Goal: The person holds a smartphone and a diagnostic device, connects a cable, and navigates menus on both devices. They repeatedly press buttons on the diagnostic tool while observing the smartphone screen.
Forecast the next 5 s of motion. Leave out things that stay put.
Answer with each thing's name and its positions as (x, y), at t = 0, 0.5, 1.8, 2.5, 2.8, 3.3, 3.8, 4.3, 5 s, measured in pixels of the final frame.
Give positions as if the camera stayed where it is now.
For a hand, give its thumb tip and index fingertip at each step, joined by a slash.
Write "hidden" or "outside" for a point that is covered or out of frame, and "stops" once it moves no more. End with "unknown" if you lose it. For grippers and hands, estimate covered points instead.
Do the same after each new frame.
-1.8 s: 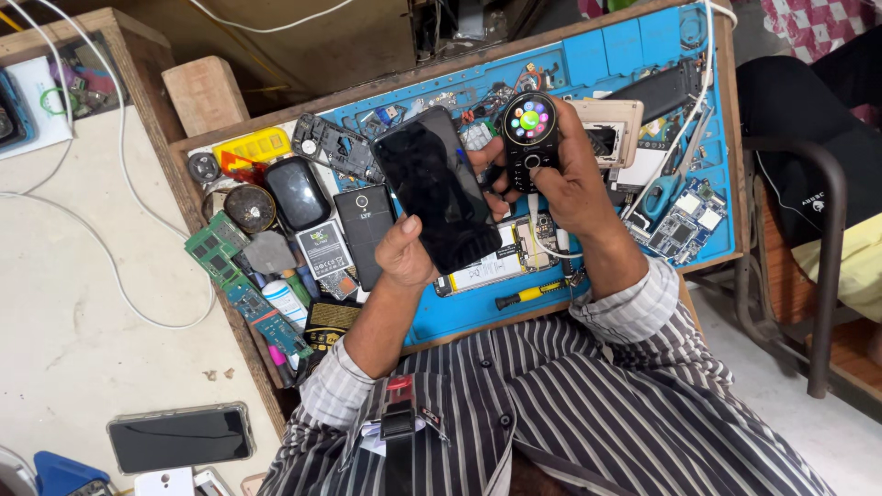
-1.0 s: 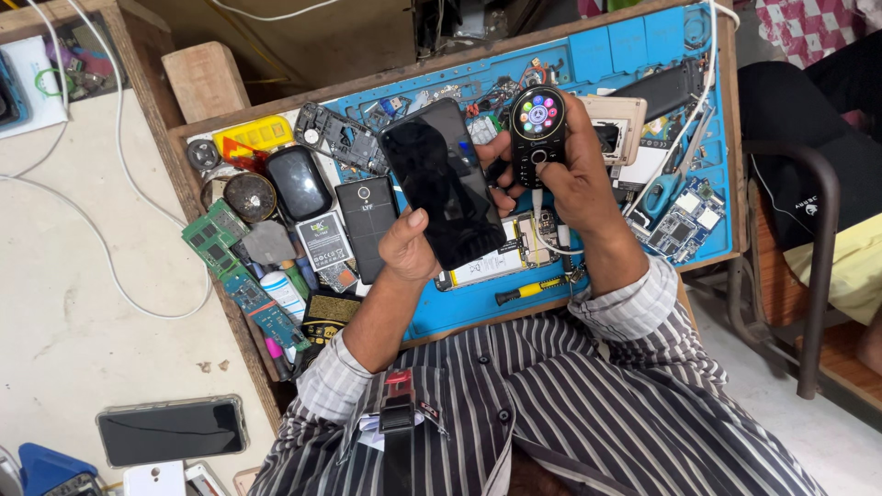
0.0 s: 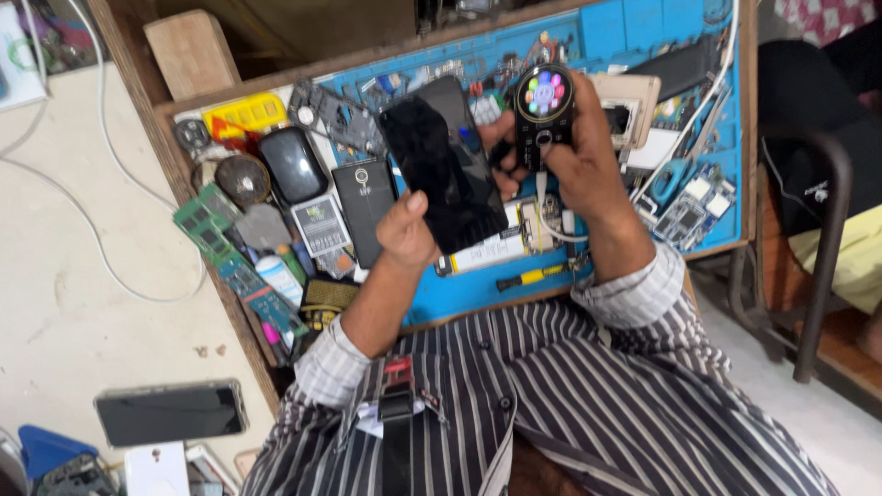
black keypad device with round screen: (544, 117) (548, 116) (544, 114) (544, 114) (542, 112) (544, 112) (544, 113) (547, 109) (552, 97)
left hand: (422, 194)/(487, 122) (425, 197)/(486, 124) (421, 196)/(484, 119) (420, 195)/(481, 123) (420, 194)/(480, 123) (421, 194)/(480, 125) (419, 193)/(484, 119) (423, 194)/(484, 115) (425, 172)/(504, 99)
right hand: (551, 149)/(548, 70) (554, 149)/(551, 68) (551, 146)/(549, 61) (550, 144)/(548, 58) (552, 144)/(548, 59) (552, 143)/(549, 61) (552, 147)/(548, 63) (555, 141)/(553, 52) (556, 129)/(551, 42)

